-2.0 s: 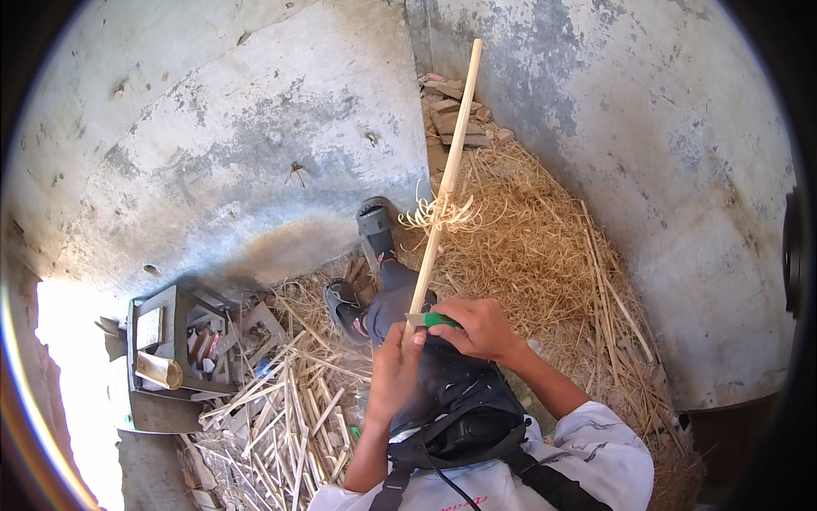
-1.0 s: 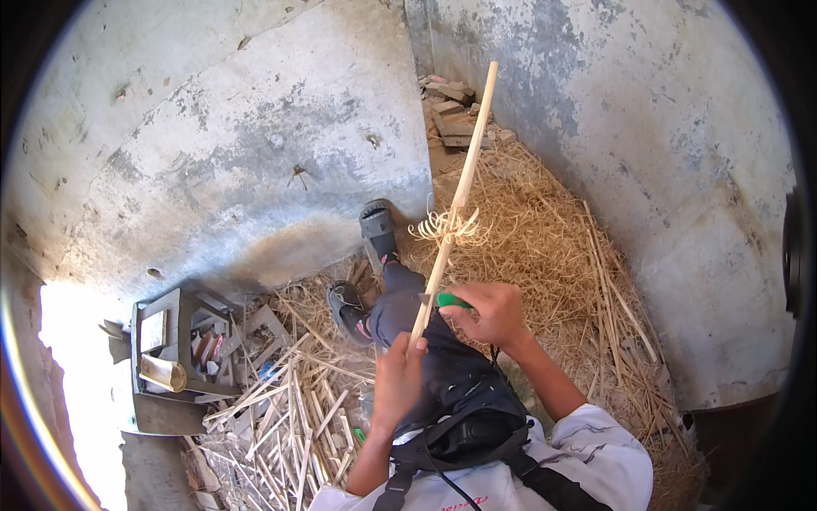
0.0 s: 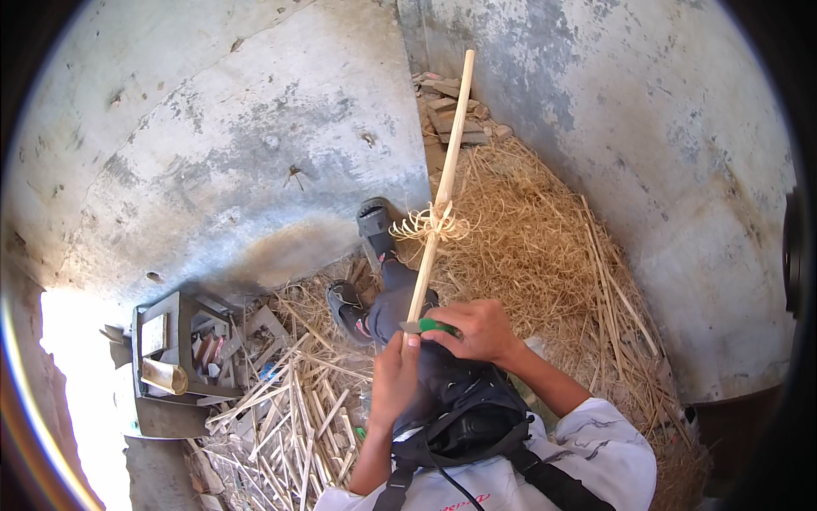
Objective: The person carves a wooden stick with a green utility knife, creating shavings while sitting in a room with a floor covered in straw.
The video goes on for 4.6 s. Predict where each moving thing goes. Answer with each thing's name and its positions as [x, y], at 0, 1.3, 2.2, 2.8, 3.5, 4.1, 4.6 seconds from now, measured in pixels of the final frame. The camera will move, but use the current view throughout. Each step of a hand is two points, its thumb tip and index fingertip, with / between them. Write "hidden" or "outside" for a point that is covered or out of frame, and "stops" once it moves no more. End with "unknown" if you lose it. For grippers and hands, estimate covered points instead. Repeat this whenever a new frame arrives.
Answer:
wooden stick with curled shavings: [442, 204] [440, 207] [445, 236] [449, 213] [446, 227] [446, 222] [441, 221]
green utility knife: [433, 326] [432, 327] [472, 282] [437, 327] [454, 285] [441, 324] [438, 320]
left hand: [411, 337]/[422, 338] [414, 345]/[415, 350] [413, 353]/[419, 362] [412, 344]/[417, 334] [413, 348]/[417, 341] [415, 348]/[422, 359] [411, 348]/[415, 361]
right hand: [428, 337]/[432, 320] [427, 337]/[430, 319] [458, 289]/[457, 280] [427, 338]/[433, 320] [442, 290]/[449, 278] [431, 335]/[437, 321] [427, 331]/[433, 315]

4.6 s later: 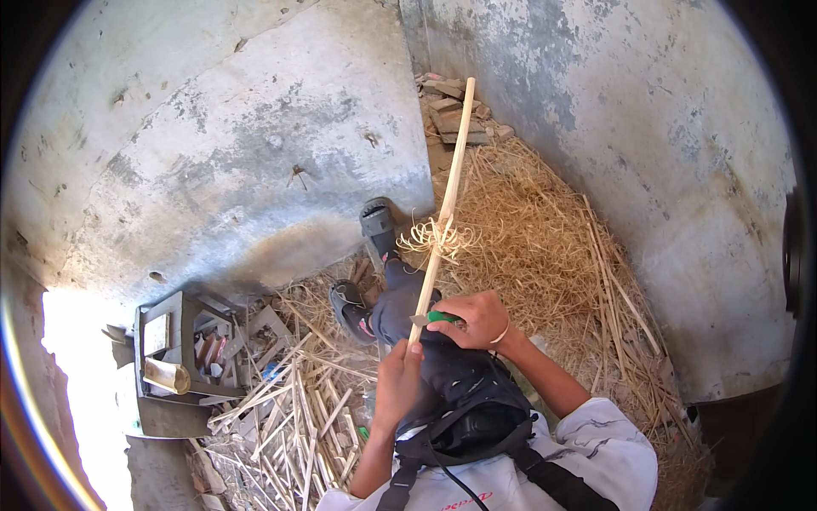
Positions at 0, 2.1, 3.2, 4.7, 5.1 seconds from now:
wooden stick with curled shavings: [444, 220] [320, 365] [318, 364] [322, 310] [316, 287]
green utility knife: [442, 318] [510, 330] stops
left hand: [414, 345]/[419, 359] [356, 387]/[360, 394] [355, 387]/[362, 390] [346, 385]/[347, 388] [341, 376]/[341, 377]
right hand: [430, 329]/[437, 313] [505, 336]/[511, 333] stops

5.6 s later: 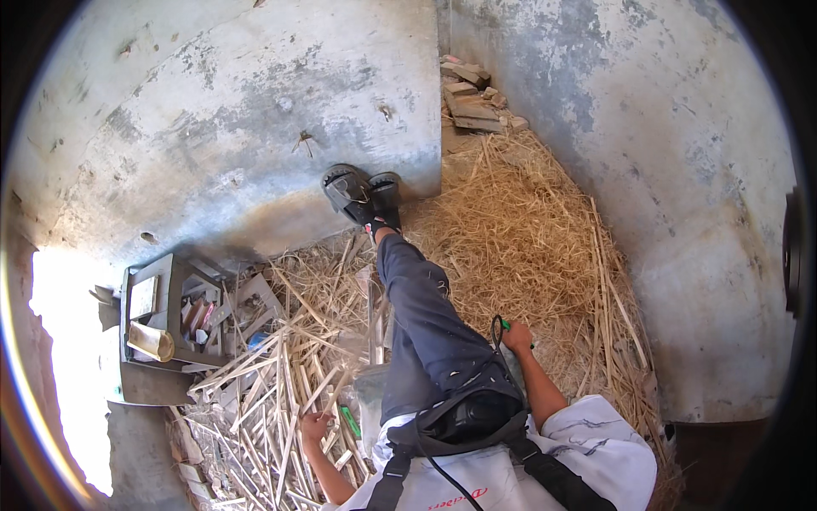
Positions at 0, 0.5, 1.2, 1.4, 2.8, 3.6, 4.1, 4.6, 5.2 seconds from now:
wooden stick with curled shavings: hidden hidden [271, 329] [294, 247] [407, 204] [440, 194] [439, 192] [448, 221] [446, 200]
green utility knife: [506, 324] [506, 325] [505, 321] [514, 294] [455, 307] [433, 327] [434, 322] [473, 258] [437, 326]
left hand: [327, 411]/[330, 414] [323, 408]/[317, 407] [268, 394]/[275, 398] [301, 365]/[315, 374] [394, 342]/[405, 335] [408, 333]/[423, 349] [406, 334]/[417, 356] [412, 351]/[416, 376] [413, 339]/[422, 356]
right hand: [500, 329]/[505, 326] [501, 329]/[506, 326] [500, 324]/[506, 320] [503, 295]/[504, 291] [450, 316]/[453, 293] [426, 337]/[433, 320] [426, 333]/[434, 316] [458, 270]/[467, 257] [429, 336]/[433, 320]

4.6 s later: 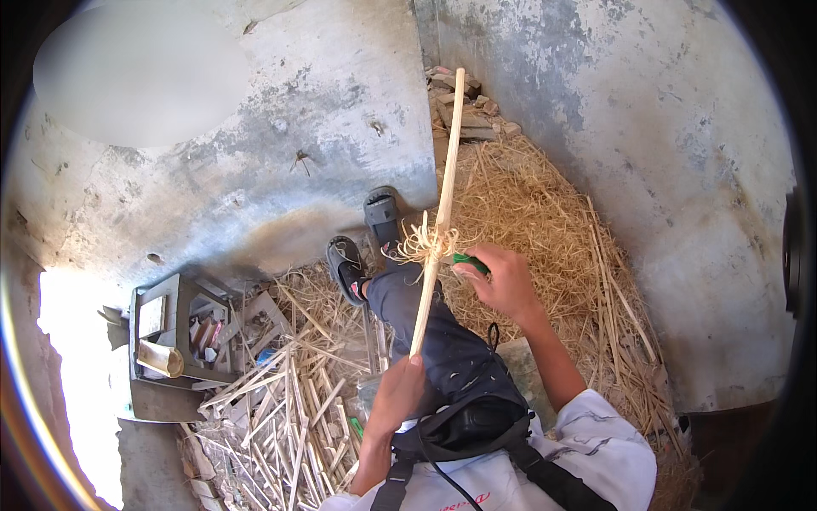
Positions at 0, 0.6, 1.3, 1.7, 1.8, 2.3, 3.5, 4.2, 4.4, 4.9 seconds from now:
wooden stick with curled shavings: [442, 227] [438, 208] [435, 219] [442, 237] [426, 236] [452, 223] [479, 223] [495, 194] [465, 187] [453, 187]
green utility knife: [467, 262] [436, 328] [436, 304] [468, 278] [468, 291] [515, 258] [493, 270] [489, 273] [471, 312] [445, 333]
left hand: [413, 354]/[418, 378] [412, 342]/[423, 358] [408, 343]/[410, 364] [407, 356]/[410, 368] [400, 353]/[405, 359] [401, 358]/[415, 357] [423, 343]/[437, 331] [443, 327]/[450, 343] [449, 339]/[443, 350] [438, 340]/[439, 341]
right hand: [453, 274]/[462, 261] [428, 339]/[431, 323] [428, 313]/[437, 300] [454, 288]/[461, 275] [454, 302]/[461, 287] [497, 251]/[496, 257] [460, 279]/[452, 272] [463, 283]/[459, 264] [456, 322]/[459, 306] [438, 346]/[444, 326]

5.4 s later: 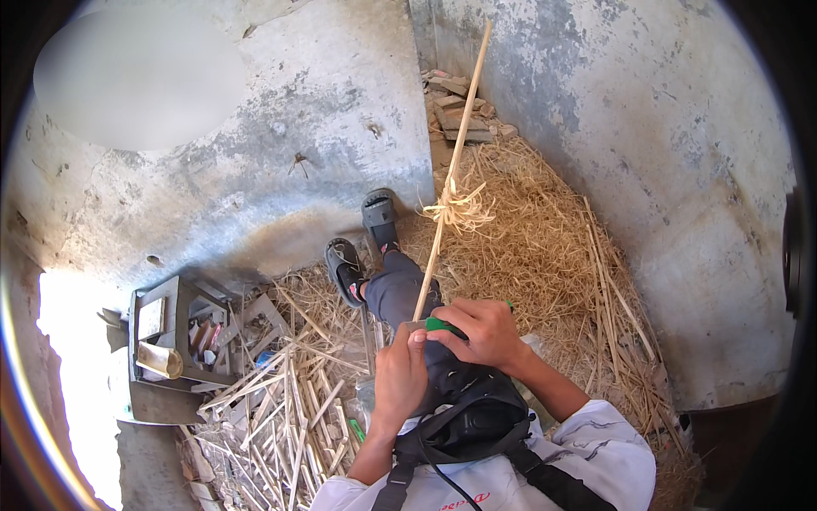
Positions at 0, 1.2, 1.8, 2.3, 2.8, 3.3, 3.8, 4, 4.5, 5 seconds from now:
wooden stick with curled shavings: [449, 192] [468, 201] [472, 222] [464, 201] [460, 194] [472, 212] [452, 201] [452, 201] [460, 201] [468, 213]
green utility knife: [439, 326] [454, 309] [497, 258] [447, 320] [444, 324] [496, 254] [446, 323] [444, 326] [453, 305] [476, 261]
left hand: [421, 329]/[423, 336] [425, 332]/[429, 354] [428, 338]/[423, 354] [423, 331]/[434, 357] [420, 330]/[431, 360] [427, 339]/[435, 368] [431, 333]/[440, 338] [436, 333]/[438, 339] [427, 332]/[432, 352] [430, 336]/[433, 356]
right hand: [430, 334]/[440, 317] [443, 318]/[451, 302] [476, 263]/[484, 255] [436, 330]/[445, 314] [433, 332]/[442, 317] [477, 259]/[483, 251] [437, 332]/[443, 315] [435, 337]/[442, 321] [442, 316]/[451, 299] [461, 267]/[468, 253]

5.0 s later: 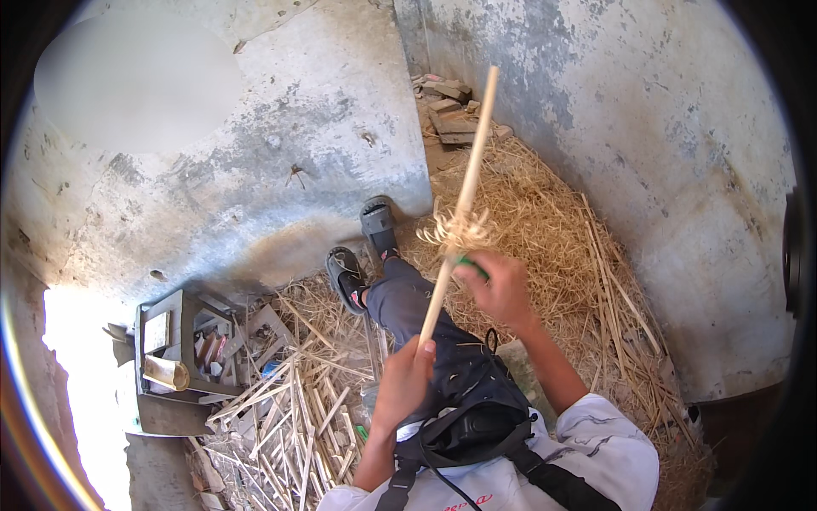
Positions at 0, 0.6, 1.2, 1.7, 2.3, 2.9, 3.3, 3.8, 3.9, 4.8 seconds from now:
wooden stick with curled shavings: [460, 217] [460, 220] [466, 244] [456, 200] [454, 197] [456, 202] [464, 210] [468, 223] [471, 234] [461, 220]
green utility knife: [470, 264] [484, 280] [487, 282] [483, 295] [447, 334] [450, 321] [461, 304] [474, 276] [491, 261] [465, 301]
left hand: [428, 341]/[432, 360] [426, 340]/[437, 361] [433, 339]/[435, 352] [429, 341]/[434, 348] [430, 340]/[435, 343] [428, 339]/[435, 348] [431, 342]/[429, 360] [433, 348]/[430, 366] [434, 352]/[433, 371] [425, 343]/[433, 347]
right hand: [455, 271]/[462, 258] [468, 290]/[474, 271] [478, 293]/[491, 284] [466, 305]/[475, 293] [438, 345]/[446, 326] [438, 334]/[447, 318] [447, 314]/[459, 299] [462, 282]/[469, 270] [472, 269]/[477, 259] [452, 308]/[462, 284]

